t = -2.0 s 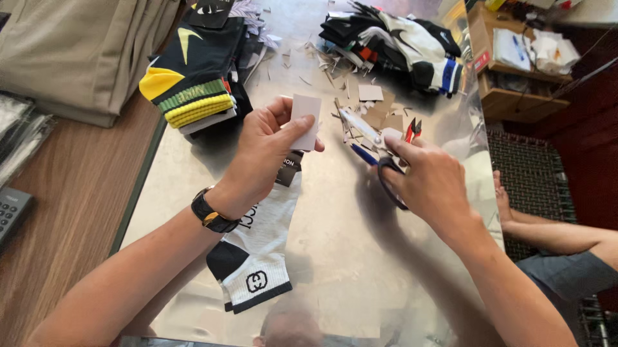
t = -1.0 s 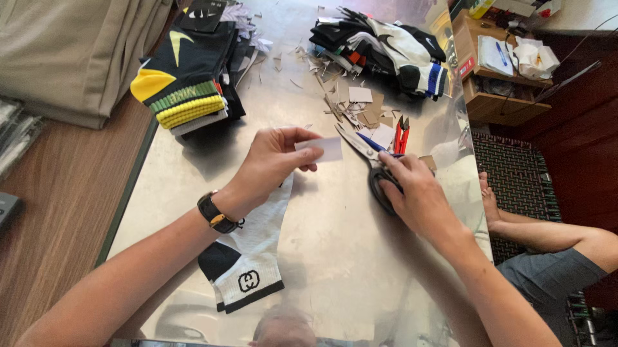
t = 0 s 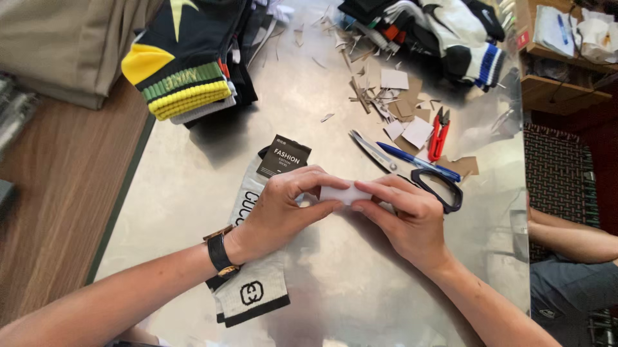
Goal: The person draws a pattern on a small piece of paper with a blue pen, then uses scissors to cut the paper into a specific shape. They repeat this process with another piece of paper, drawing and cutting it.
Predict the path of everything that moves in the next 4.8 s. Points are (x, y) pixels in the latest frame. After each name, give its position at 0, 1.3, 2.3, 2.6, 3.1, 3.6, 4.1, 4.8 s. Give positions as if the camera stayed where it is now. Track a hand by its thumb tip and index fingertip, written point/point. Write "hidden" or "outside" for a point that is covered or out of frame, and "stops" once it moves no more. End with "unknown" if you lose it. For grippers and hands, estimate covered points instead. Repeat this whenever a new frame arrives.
small white paper piece: (344, 193) (347, 197) (348, 206) (353, 206) (352, 201) (361, 169) (352, 147) (349, 156)
large dark-handled scissors: (394, 168) (394, 168) (394, 168) (394, 168) (394, 168) (392, 165) (399, 164) (377, 193)
left hand: (336, 207)/(346, 186) (341, 216)/(342, 182) (341, 211)/(344, 208) (339, 208)/(345, 205) (343, 205)/(352, 206) (355, 176)/(360, 177) (351, 156)/(353, 149) (349, 156)/(341, 161)
right hand: (358, 207)/(359, 182) (373, 205)/(366, 195) (359, 212)/(358, 201) (371, 210)/(363, 200) (378, 212)/(371, 200) (430, 208)/(433, 188) (430, 211)/(446, 187) (393, 257)/(359, 210)

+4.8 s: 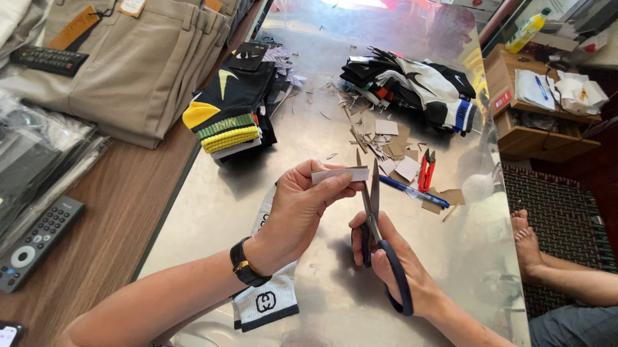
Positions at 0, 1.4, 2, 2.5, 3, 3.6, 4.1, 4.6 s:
small white paper piece: (341, 174) (360, 190) (358, 191) (355, 174) (350, 177) stops
large dark-handled scissors: (372, 214) (387, 215) (387, 214) (390, 218) (374, 221) stops
left hand: (341, 174)/(335, 179) (347, 209)/(367, 191) (346, 206)/(365, 191) (353, 186)/(360, 179) (351, 186)/(348, 184) (348, 180)/(348, 182) (346, 175)/(350, 178) (346, 175)/(350, 178)
right hand: (378, 253)/(354, 224) (395, 247)/(373, 229) (393, 247)/(381, 238) (401, 249)/(369, 222) (371, 254)/(358, 229) (371, 250)/(360, 233) (372, 255)/(360, 234) (374, 252)/(367, 244)

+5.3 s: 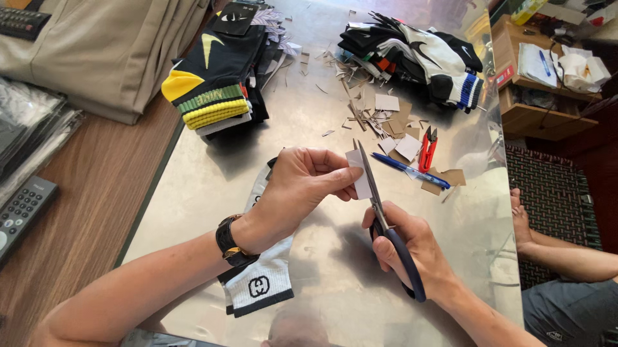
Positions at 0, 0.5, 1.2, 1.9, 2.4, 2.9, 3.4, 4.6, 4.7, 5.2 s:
small white paper piece: (359, 173) (359, 164) (356, 162) (354, 163) (362, 178) (325, 213) (351, 147) (367, 173) stops
large dark-handled scissors: (379, 207) (389, 201) (381, 206) (380, 207) (381, 206) (423, 205) (429, 208) (378, 204) stops
left hand: (356, 172)/(359, 176) (353, 171)/(356, 166) (352, 171)/(356, 162) (349, 170)/(351, 165) (358, 184)/(359, 182) (333, 199)/(326, 205) (360, 141)/(363, 140) (362, 176)/(365, 173) stops
right hand: (374, 239)/(367, 230) (397, 236)/(367, 211) (382, 244)/(368, 227) (374, 239)/(373, 230) (377, 239)/(377, 233) (446, 214)/(401, 217) (444, 222)/(404, 221) (375, 240)/(359, 213) stops

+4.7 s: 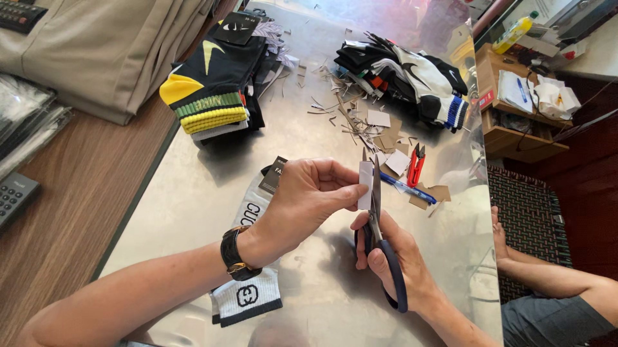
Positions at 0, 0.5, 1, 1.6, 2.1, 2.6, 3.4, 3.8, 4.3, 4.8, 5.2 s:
small white paper piece: (366, 185) (366, 187) (366, 186) (365, 185) (358, 185) (349, 180) (369, 215) (380, 225) (365, 183) (361, 179) (362, 179)
large dark-handled scissors: (374, 216) (374, 218) (376, 219) (379, 219) (382, 218) (386, 214) (423, 200) (437, 190) (386, 218) (372, 217) (372, 216)
left hand: (361, 189)/(364, 186) (362, 191)/(365, 186) (361, 190)/(366, 186) (361, 189)/(366, 183) (354, 185)/(364, 178) (347, 181)/(356, 174) (364, 219)/(366, 214) (370, 236)/(381, 227) (359, 187)/(363, 181) (356, 183)/(357, 175) (357, 184)/(359, 175)
right hand: (371, 253)/(354, 224) (373, 254)/(354, 228) (377, 256)/(355, 231) (382, 252)/(362, 237) (384, 248)/(368, 239) (380, 236)/(375, 236) (383, 226)/(397, 207) (395, 218)/(408, 197) (389, 247)/(362, 220) (365, 250)/(356, 230) (363, 247)/(358, 233)

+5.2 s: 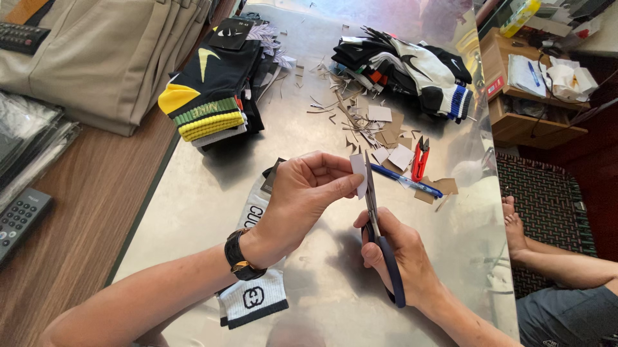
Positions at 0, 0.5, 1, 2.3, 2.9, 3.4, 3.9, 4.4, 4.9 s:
small white paper piece: (359, 175) (359, 175) (359, 181) (352, 175) (353, 175) (352, 176) (352, 178) (352, 179) (335, 156)
large dark-handled scissors: (373, 212) (374, 214) (388, 216) (379, 210) (379, 211) (378, 211) (382, 210) (385, 211) (403, 188)
left hand: (354, 180)/(356, 171) (353, 180)/(355, 170) (354, 182)/(359, 174) (350, 174)/(351, 177) (351, 177)/(352, 178) (351, 178)/(353, 177) (352, 180)/(351, 182) (351, 180)/(349, 182) (336, 158)/(331, 161)
right hand: (364, 243)/(360, 229) (364, 244)/(361, 233) (373, 228)/(369, 220) (380, 244)/(359, 219) (372, 246)/(362, 224) (380, 245)/(365, 232) (386, 249)/(379, 235) (387, 248)/(385, 237) (396, 221)/(398, 209)

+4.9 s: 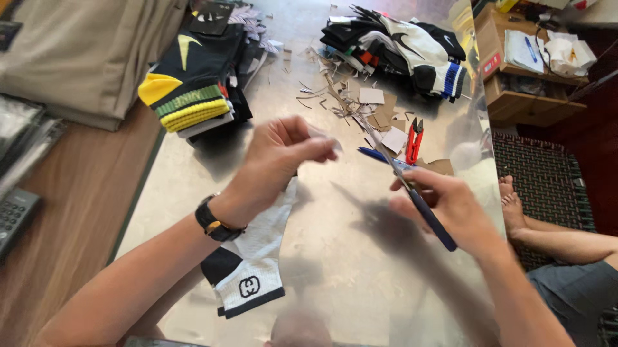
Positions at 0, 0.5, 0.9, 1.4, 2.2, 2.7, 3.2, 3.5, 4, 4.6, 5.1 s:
small white paper piece: (326, 141) (306, 196) (328, 216) (330, 209) (321, 216) (342, 214) (341, 210) (342, 211) (338, 211) (333, 209) (333, 208)
large dark-handled scissors: (399, 172) (397, 225) (395, 227) (395, 227) (395, 227) (395, 227) (391, 186) (410, 154) stops
blue ballpoint pen: (389, 160) (389, 160) (389, 160) (394, 164) (398, 168) (387, 153) (382, 163) (418, 139) (396, 203) (389, 185) (388, 205)
red thread snips: (413, 142) (413, 142) (413, 142) (413, 142) (413, 142) (407, 128) (409, 119) stops
left hand: (327, 142)/(323, 146) (319, 199)/(307, 192) (330, 229)/(337, 209) (326, 221)/(339, 204) (316, 223)/(318, 215) (330, 250)/(336, 225) (329, 257)/(337, 221) (329, 263)/(337, 221) (325, 261)/(334, 220) (324, 260)/(330, 219) (322, 260)/(325, 224)
right hand: (392, 205)/(394, 193) (416, 257)/(412, 220) (296, 104)/(276, 118) (295, 78)/(289, 70) (414, 180)/(419, 171) (395, 157)/(400, 151) (408, 186)/(410, 181) (453, 146)/(453, 139) (403, 180)/(413, 187) (365, 197)/(367, 194) (352, 210)/(364, 207)

